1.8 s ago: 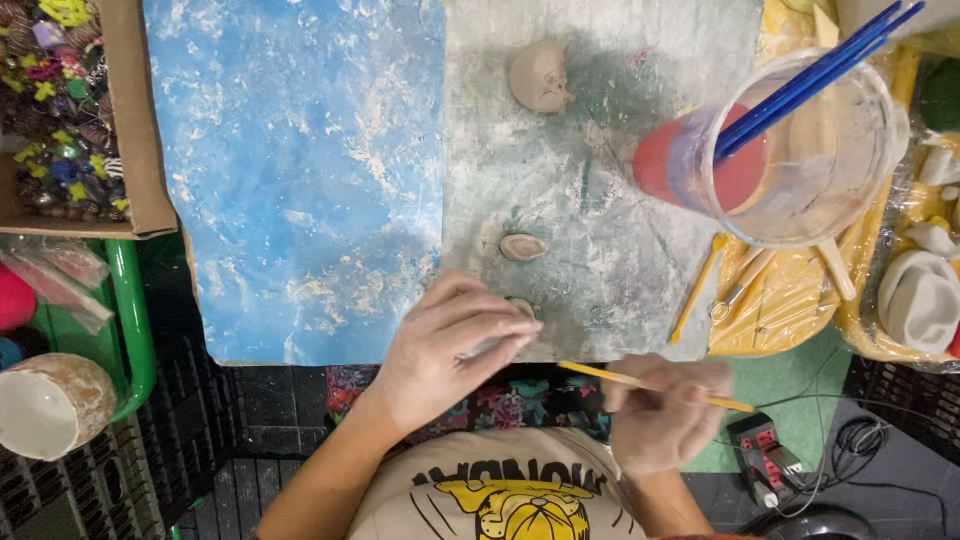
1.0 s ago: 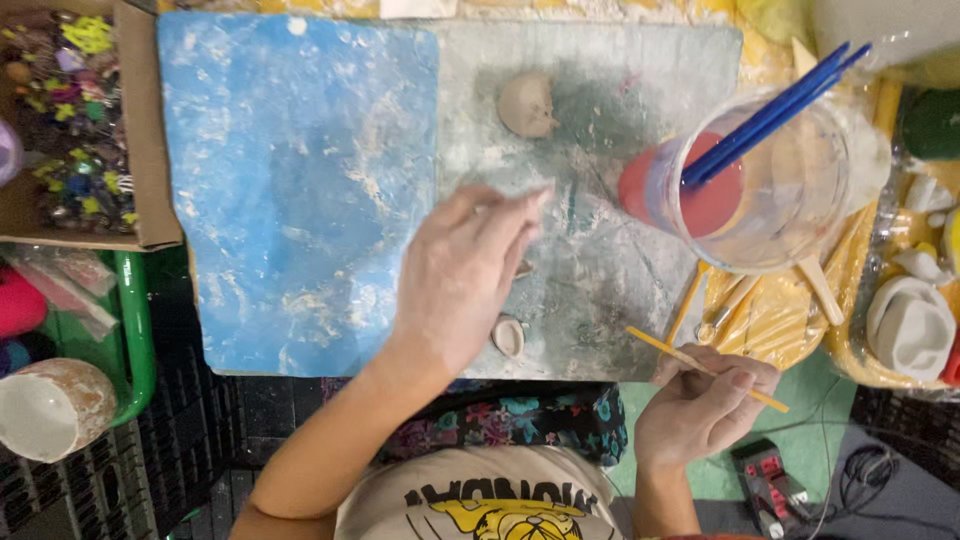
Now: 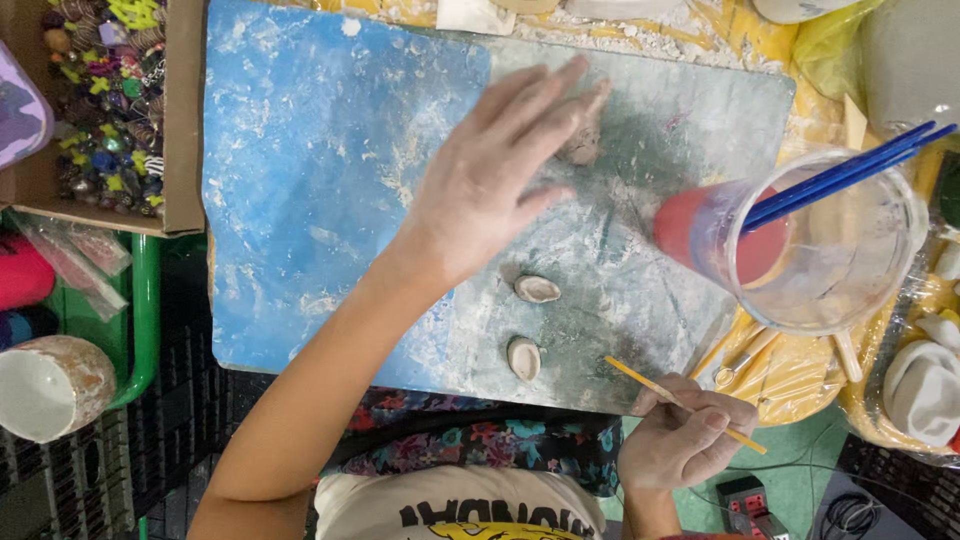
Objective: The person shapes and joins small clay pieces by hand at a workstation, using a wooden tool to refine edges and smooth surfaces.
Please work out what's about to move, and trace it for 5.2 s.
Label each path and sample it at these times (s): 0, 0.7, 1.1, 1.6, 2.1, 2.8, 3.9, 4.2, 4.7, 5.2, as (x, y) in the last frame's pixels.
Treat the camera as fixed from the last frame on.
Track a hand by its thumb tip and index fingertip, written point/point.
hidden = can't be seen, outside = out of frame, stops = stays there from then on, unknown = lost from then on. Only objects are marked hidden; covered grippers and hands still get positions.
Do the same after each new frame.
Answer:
thin yellow stick tool: (684, 405) (673, 397) (638, 371) (637, 347) (615, 352) stops
wooden modeling knife: (846, 354) (846, 354) (846, 354) (846, 354) (846, 354) (846, 354) hidden hidden (845, 326) (796, 441)
left hand: (566, 193)/(594, 98) (591, 146)/(613, 80) (525, 384)/(536, 306) (515, 388)/(545, 317) (533, 389)/(561, 322) (540, 397)/(570, 316) (534, 389)/(565, 320) (535, 389)/(566, 322) (542, 406)/(565, 320) (530, 396)/(559, 325)
right hand: (722, 421)/(697, 401) (704, 408)/(688, 387) (636, 372)/(652, 368) (645, 363)/(666, 366) (727, 356)/(759, 370) (850, 321)/(884, 311) (861, 285)/(881, 296) (845, 280)/(860, 278) (854, 378)/(847, 365) (727, 475)/(721, 469)

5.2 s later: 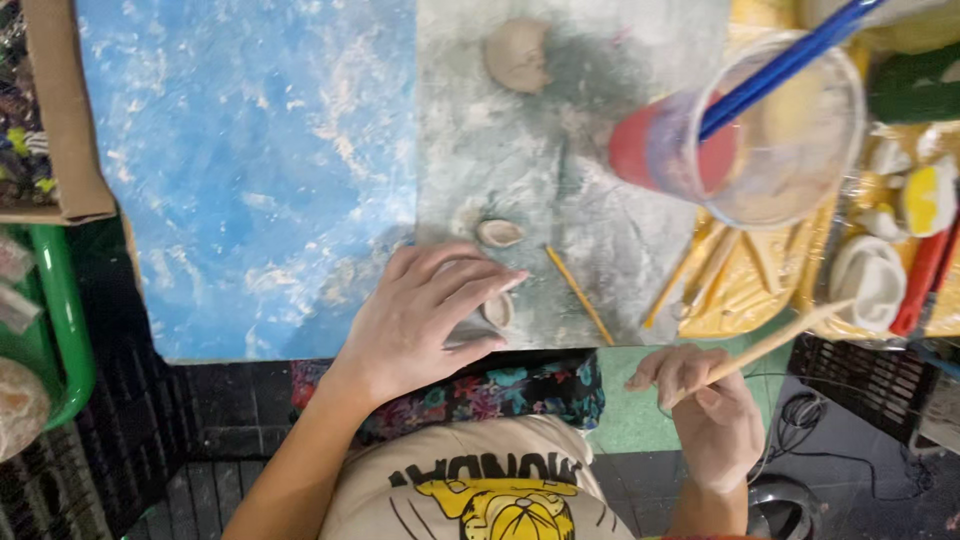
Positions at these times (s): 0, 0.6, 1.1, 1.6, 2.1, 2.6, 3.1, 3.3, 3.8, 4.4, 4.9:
wooden modeling knife: (758, 351) (568, 357) (559, 350) (559, 335) (562, 320) (550, 316) (548, 320) (598, 313) (601, 222) (643, 232) (643, 232)
small oval hollowed clay piece: (498, 309) (503, 311) (504, 311) (504, 309) (499, 310) (471, 300) (515, 260) (530, 279) (512, 312) (526, 291) (520, 285)
left hand: (497, 350)/(517, 271) (490, 352)/(522, 280) (486, 345)/(522, 279) (488, 344)/(522, 278) (489, 338)/(520, 273) (473, 330)/(486, 259) (532, 275)/(560, 217) (516, 316)/(546, 235) (498, 352)/(495, 268) (500, 351)/(490, 239) (485, 319)/(506, 276)
right hand: (697, 395)/(691, 390) (596, 380)/(579, 357) (580, 378)/(557, 341) (575, 362)/(549, 327) (572, 332)/(552, 318) (580, 340)/(577, 321) (578, 342)/(579, 332) (624, 334)/(630, 326) (601, 297)/(618, 261) (520, 309)/(543, 293) (537, 299)/(528, 285)

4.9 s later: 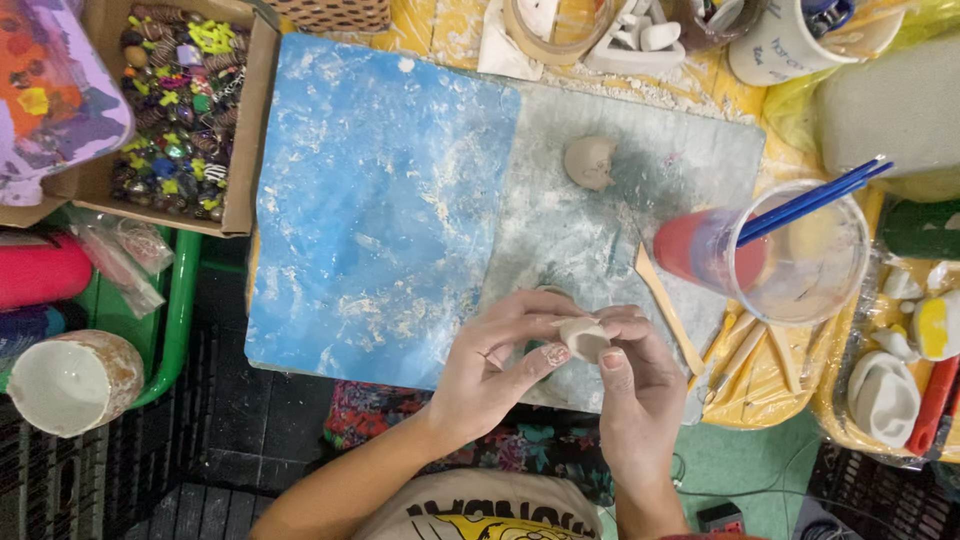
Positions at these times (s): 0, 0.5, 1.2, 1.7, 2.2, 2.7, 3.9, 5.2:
small oval hollowed clay piece: (585, 339) (527, 313) (689, 256) outside hidden hidden hidden outside
left hand: (564, 357)/(584, 326) (509, 321)/(531, 298) (678, 279)/(702, 217) outside unknown
right hand: (604, 350)/(594, 339) (673, 227)/(655, 239) (901, 287)/(875, 278) (952, 286)/outside unknown

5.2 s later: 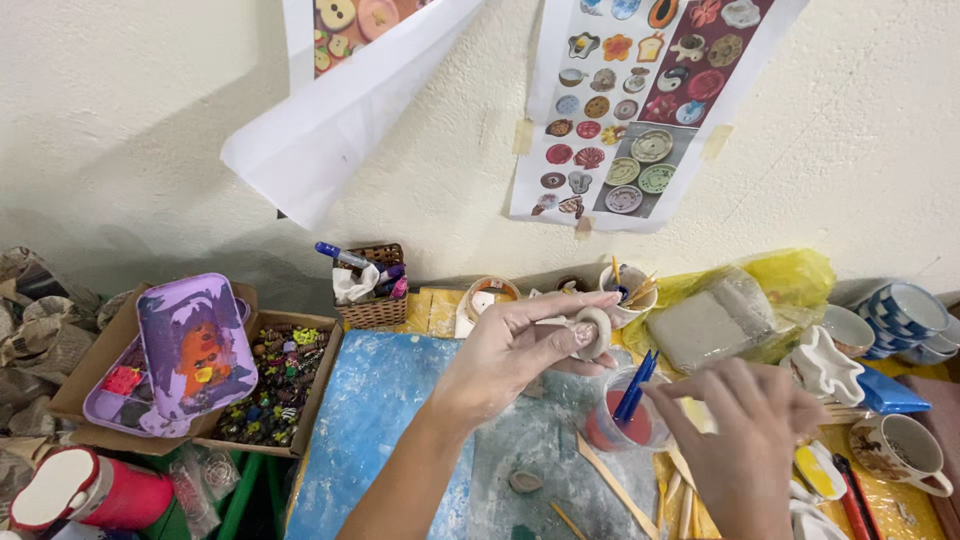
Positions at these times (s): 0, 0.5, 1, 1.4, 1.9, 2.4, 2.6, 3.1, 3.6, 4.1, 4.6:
small oval hollowed clay piece: (591, 332) (594, 375) (590, 371) (601, 363) (602, 361) (596, 353) (599, 359) (602, 362) (626, 370) (629, 373) (658, 394)
left hand: (587, 333)/(611, 298) (581, 382)/(597, 321) (578, 375)/(596, 323) (583, 368)/(602, 322) (587, 365)/(601, 321) (587, 367)/(589, 319) (586, 370)/(591, 310) (589, 372)/(597, 324) (586, 364)/(608, 332) (588, 375)/(601, 344) (612, 391)/(628, 364)
right hand: (649, 400)/(674, 390) (614, 463)/(606, 390) (572, 424)/(611, 389) (588, 398)/(630, 374) (581, 395)/(623, 389) (612, 376)/(650, 402) (610, 409)/(652, 411) (596, 371)/(629, 372) (606, 409)/(675, 348) (615, 421)/(674, 348) (625, 432)/(655, 347)

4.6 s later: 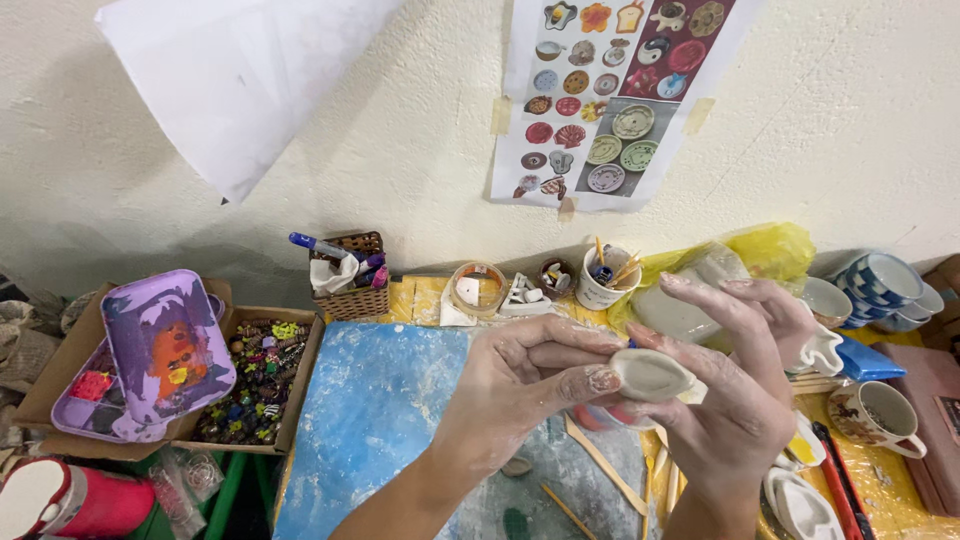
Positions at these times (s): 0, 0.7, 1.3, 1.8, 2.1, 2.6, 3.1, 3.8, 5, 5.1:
small oval hollowed clay piece: (650, 375) (656, 397) (670, 424) (647, 399) (633, 362) (623, 352) (618, 365) (622, 363) (568, 468) (563, 476)
left hand: (602, 374)/(617, 346) (617, 411)/(641, 363) (627, 446)/(662, 390) (614, 421)/(629, 370) (602, 389)/(617, 337) (593, 374)/(609, 323) (580, 352)/(624, 334) (598, 369)/(616, 337) (519, 476)/(522, 428) (511, 489)/(514, 448)
right hand: (617, 416)/(646, 327) (651, 438)/(695, 389) (652, 456)/(713, 419) (619, 437)/(646, 392) (660, 498)/(624, 362) (648, 463)/(627, 347) (668, 499)/(646, 377) (614, 374)/(634, 400) (561, 498)/(570, 445) (558, 501)/(566, 456)

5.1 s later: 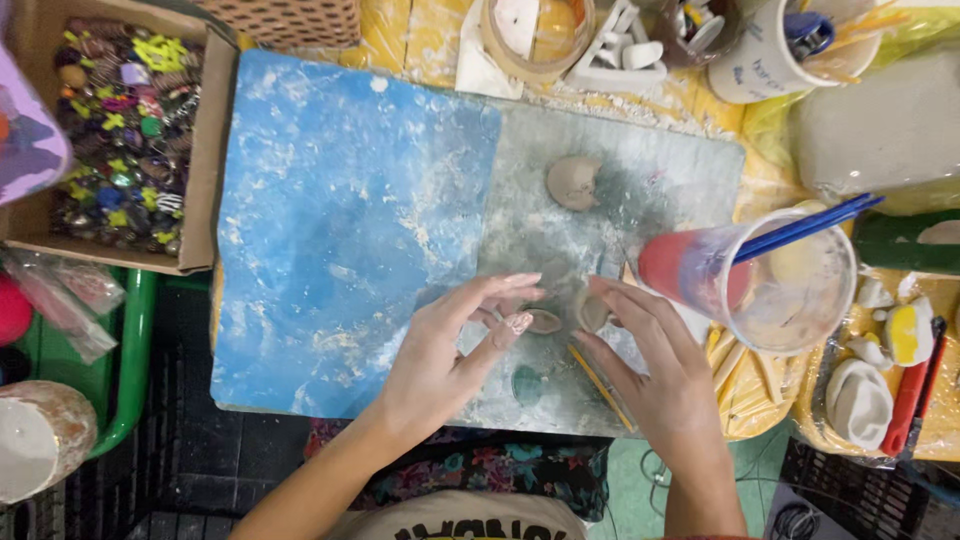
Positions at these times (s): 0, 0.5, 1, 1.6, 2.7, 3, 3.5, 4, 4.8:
small oval hollowed clay piece: (593, 309) (548, 308) (552, 312) (548, 309) (548, 309) (548, 309) (529, 317) stops
left hand: (526, 330)/(536, 276) (518, 324)/(524, 273) (513, 320)/(519, 268) (536, 356)/(523, 316) (526, 356)/(521, 307) (512, 360)/(507, 298) (489, 349)/(515, 307) (488, 339)/(522, 292) (483, 343)/(516, 290)
right hand: (580, 339)/(607, 295) (556, 339)/(552, 281) (556, 348)/(561, 287) (565, 355)/(583, 320) (546, 380)/(557, 343) (575, 354)/(585, 317) (569, 386)/(550, 329) (569, 382)/(548, 323) (570, 373)/(546, 328)

